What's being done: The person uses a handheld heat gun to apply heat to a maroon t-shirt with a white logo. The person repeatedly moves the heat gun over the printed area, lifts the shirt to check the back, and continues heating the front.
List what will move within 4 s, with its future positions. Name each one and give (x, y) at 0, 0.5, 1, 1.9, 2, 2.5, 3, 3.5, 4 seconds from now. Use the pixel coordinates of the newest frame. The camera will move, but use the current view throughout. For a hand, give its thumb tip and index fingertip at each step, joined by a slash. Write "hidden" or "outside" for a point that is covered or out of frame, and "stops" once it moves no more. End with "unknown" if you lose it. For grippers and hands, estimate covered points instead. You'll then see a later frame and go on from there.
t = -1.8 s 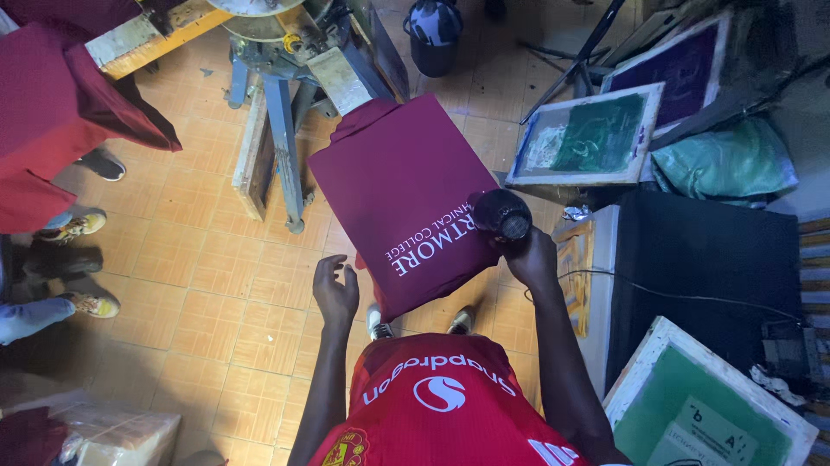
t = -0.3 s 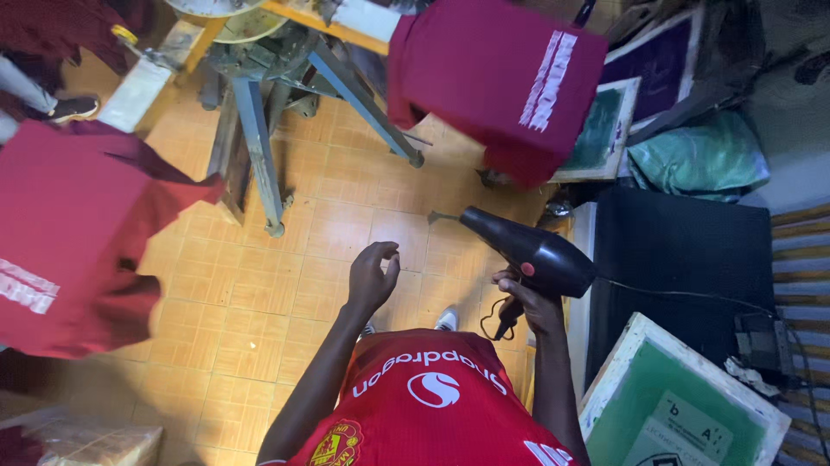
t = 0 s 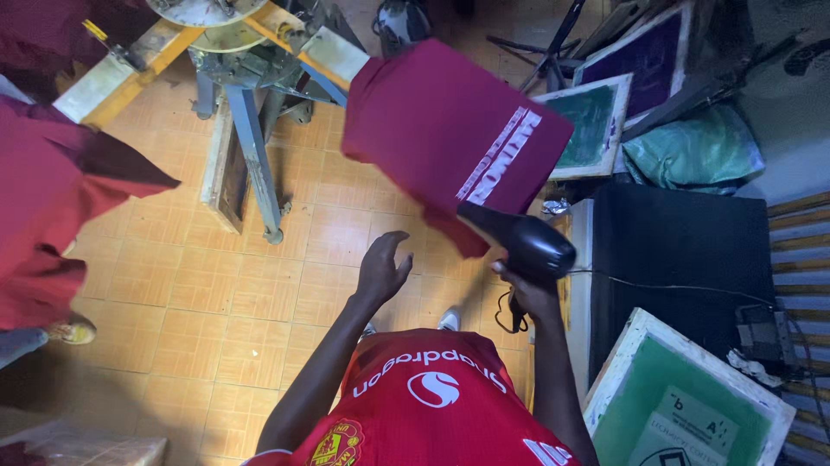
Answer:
black hair dryer (heat gun): (525, 242) (431, 250) (508, 185) (479, 214) (492, 210) (415, 279) (475, 231) (489, 238) (418, 267)
maroon printed t-shirt: (454, 136) (407, 184) (393, 190) (386, 198) (386, 199) (393, 201) stops
left hand: (410, 256)/(408, 236) (399, 276)/(369, 224) (385, 286)/(350, 235) (356, 276)/(327, 242) (360, 279)/(330, 243) (355, 269)/(333, 244) (359, 266)/(347, 251) (354, 257)/(347, 244) (352, 263)/(347, 256)
right hand: (497, 271)/(495, 262) (439, 278)/(445, 263) (502, 199)/(516, 200) (484, 243)/(494, 242) (486, 234)/(501, 237) (414, 301)/(428, 288) (464, 256)/(484, 254) (480, 264)/(497, 260) (430, 290)/(436, 285)

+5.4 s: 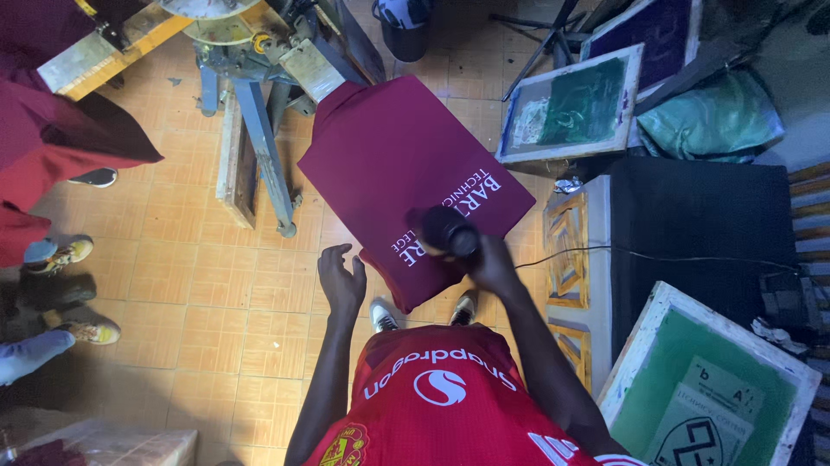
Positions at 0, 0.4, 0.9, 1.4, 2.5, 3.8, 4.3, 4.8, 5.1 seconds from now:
black hair dryer (heat gun): (449, 233) (518, 198) (459, 254) (485, 218) (502, 242) (476, 229) (528, 185) (427, 252) (449, 232)
maroon printed t-shirt: hidden hidden hidden hidden outside (441, 172) (416, 183) stops
left hand: (357, 260)/(351, 246) (361, 265)/(355, 250) (365, 259)/(359, 247) (362, 270)/(356, 256) (375, 260)/(372, 249) (404, 244)/(395, 228) (378, 248)/(367, 231) (362, 246)/(358, 231) (368, 254)/(363, 238)
right hand: (455, 259)/(464, 258) (507, 222)/(520, 220) (467, 289)/(468, 271) (486, 244)/(492, 240) (467, 259)/(476, 269) (482, 255)/(487, 241) (511, 213)/(529, 207) (439, 273)/(447, 268) (455, 261)/(462, 247)

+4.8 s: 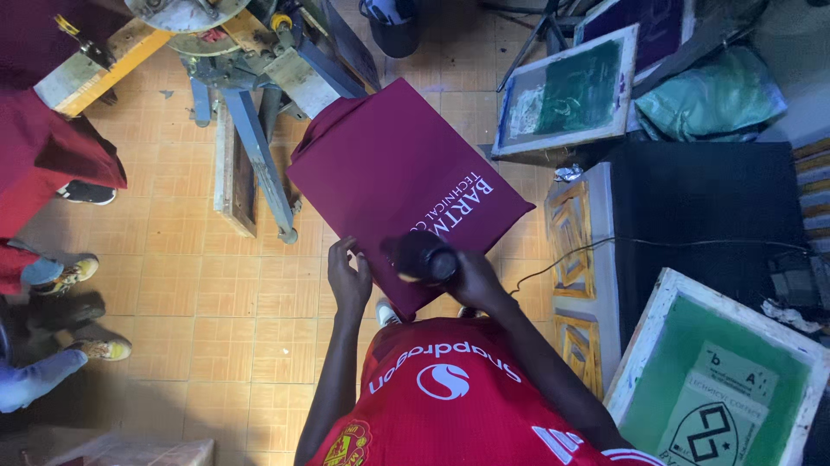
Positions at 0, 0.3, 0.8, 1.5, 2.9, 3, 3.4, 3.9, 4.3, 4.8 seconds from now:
black hair dryer (heat gun): (424, 258) (446, 235) (501, 195) (474, 230) (456, 199) (476, 190) (445, 232) (437, 219) (496, 219) (431, 282)
left hand: (359, 255)/(354, 240) (366, 261)/(359, 246) (372, 268)/(353, 241) (361, 266)/(356, 252) (352, 275)/(337, 255) (351, 273)/(336, 255) (349, 261)/(337, 249) (351, 263)/(338, 253) (355, 269)/(340, 256) (344, 262)/(337, 253)
right hand: (438, 279)/(446, 272) (453, 265)/(460, 249) (501, 223)/(513, 221) (484, 253)/(492, 249) (472, 226)/(475, 218) (482, 215)/(492, 209) (462, 257)/(465, 254) (454, 239)/(456, 226) (498, 242)/(512, 232) (451, 301)/(451, 289)

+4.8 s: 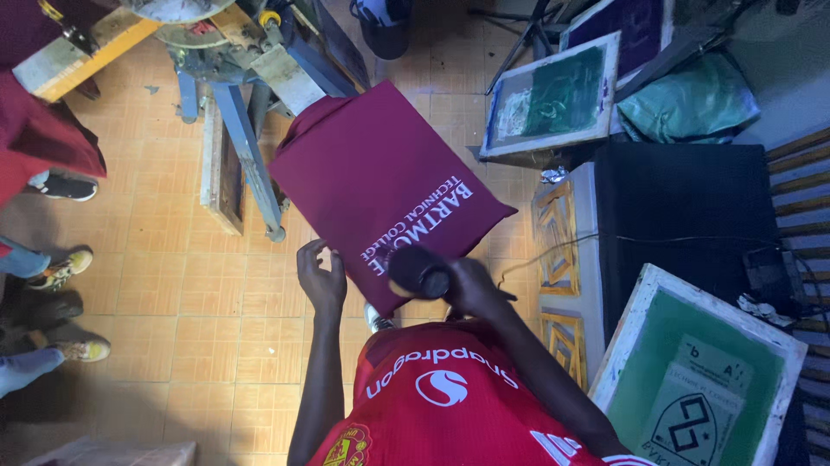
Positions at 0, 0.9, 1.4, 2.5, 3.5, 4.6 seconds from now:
black hair dryer (heat gun): (419, 272) (526, 217) (529, 217) (501, 166) (498, 157) (518, 159)
maroon printed t-shirt: (386, 192) (20, 140) stops
maroon printed t-shirt: hidden (490, 25) (490, 25) (403, 169) stops
left hand: (333, 252)/(326, 243) (370, 250)/(370, 242) (392, 235)/(390, 223) (380, 246)/(362, 220) (366, 245)/(360, 230) (362, 242)/(357, 228)
right hand: (439, 290)/(439, 278) (495, 238)/(492, 235) (496, 238)/(501, 234) (501, 194)/(510, 188) (492, 182)/(507, 179) (512, 184)/(529, 181)

